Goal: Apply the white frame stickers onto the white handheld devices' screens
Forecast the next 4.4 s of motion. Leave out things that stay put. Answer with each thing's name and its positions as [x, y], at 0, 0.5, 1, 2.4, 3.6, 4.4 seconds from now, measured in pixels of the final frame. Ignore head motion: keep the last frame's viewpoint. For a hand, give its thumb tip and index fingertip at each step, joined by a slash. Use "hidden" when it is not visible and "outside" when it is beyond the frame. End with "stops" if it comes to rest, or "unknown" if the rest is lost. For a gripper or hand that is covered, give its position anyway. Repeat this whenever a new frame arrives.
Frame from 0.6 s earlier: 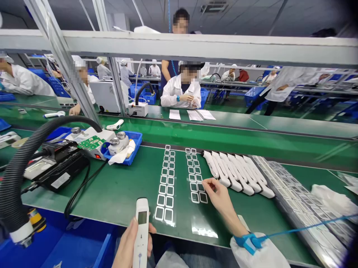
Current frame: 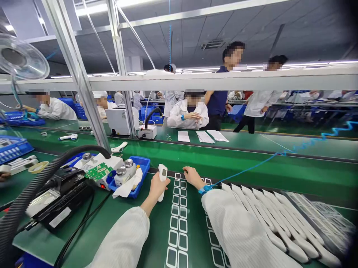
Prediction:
white handheld thermometer: [162, 182] [168, 173] [168, 173] outside outside outside
white frame sticker: [178, 176] [178, 176] [177, 176] outside outside outside
left hand: [171, 179]/[166, 177] [173, 166]/[173, 166] [173, 165]/[173, 166] outside outside outside
right hand: [180, 169]/[181, 169] [185, 170]/[182, 171] [181, 171]/[180, 174] outside outside outside

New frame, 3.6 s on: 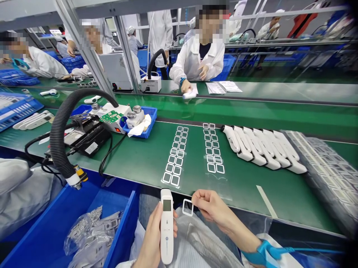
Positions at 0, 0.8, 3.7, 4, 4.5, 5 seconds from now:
white handheld thermometer: [167, 226] [174, 230] [226, 98] [219, 94] hidden hidden
white frame sticker: [188, 208] [178, 205] hidden hidden hidden hidden
left hand: [163, 201]/[174, 210] [173, 204]/[185, 210] [178, 109]/[178, 114] stops
right hand: [190, 198]/[196, 204] [180, 196]/[186, 202] [225, 101]/[225, 103] [190, 117]/[189, 121] [188, 119]/[187, 124] [191, 123]/[189, 127]

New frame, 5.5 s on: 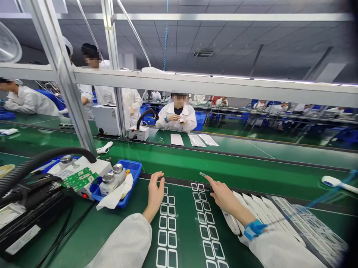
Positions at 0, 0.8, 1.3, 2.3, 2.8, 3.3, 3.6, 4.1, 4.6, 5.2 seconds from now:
white handheld thermometer: [230, 220] hidden hidden outside outside outside outside outside [150, 254] [153, 190]
white frame sticker: [203, 175] outside outside outside outside outside outside outside outside hidden

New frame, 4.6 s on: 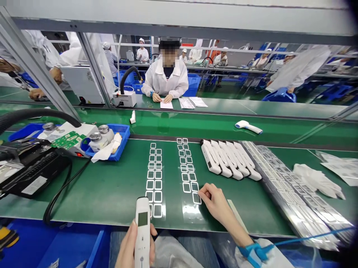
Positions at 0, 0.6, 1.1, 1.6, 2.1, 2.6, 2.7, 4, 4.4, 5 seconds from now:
white handheld thermometer: [144, 186] [144, 148] [146, 142] [147, 140] [146, 143] [145, 142] [145, 142] outside outside outside
white frame sticker: [197, 198] hidden hidden hidden hidden hidden hidden [194, 205] stops
white frame sticker: [153, 146] [153, 146] [153, 146] [153, 146] [153, 146] [152, 146] [152, 144] [163, 263] [159, 257] [151, 256]
right hand: [200, 190]/[204, 198] [164, 147]/[161, 141] [164, 148]/[162, 142] [163, 148]/[160, 145] [158, 142]/[157, 146] [155, 143]/[155, 148] [156, 145]/[156, 150] [166, 247]/[173, 256] [162, 243]/[170, 253] [161, 256]/[153, 256]

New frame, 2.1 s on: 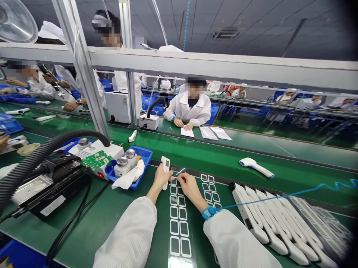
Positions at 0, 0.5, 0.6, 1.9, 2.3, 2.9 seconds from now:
white handheld thermometer: [166, 172] [164, 171] [164, 171] outside outside outside
white frame sticker: [174, 181] [174, 180] [175, 179] outside outside outside
left hand: [171, 168]/[170, 167] [171, 167]/[170, 167] [171, 166]/[169, 166] outside outside outside
right hand: [180, 176]/[177, 180] [179, 178]/[178, 184] [181, 183]/[180, 189] outside outside outside

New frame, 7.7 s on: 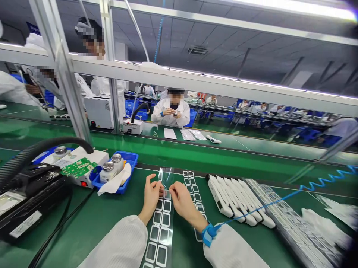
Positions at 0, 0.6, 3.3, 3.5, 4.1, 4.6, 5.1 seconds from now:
white handheld thermometer: [219, 197] [219, 197] hidden outside outside outside outside
white frame sticker: [167, 194] [211, 170] hidden outside outside outside outside
right hand: [172, 189]/[170, 194] [212, 183]/[209, 172] unknown

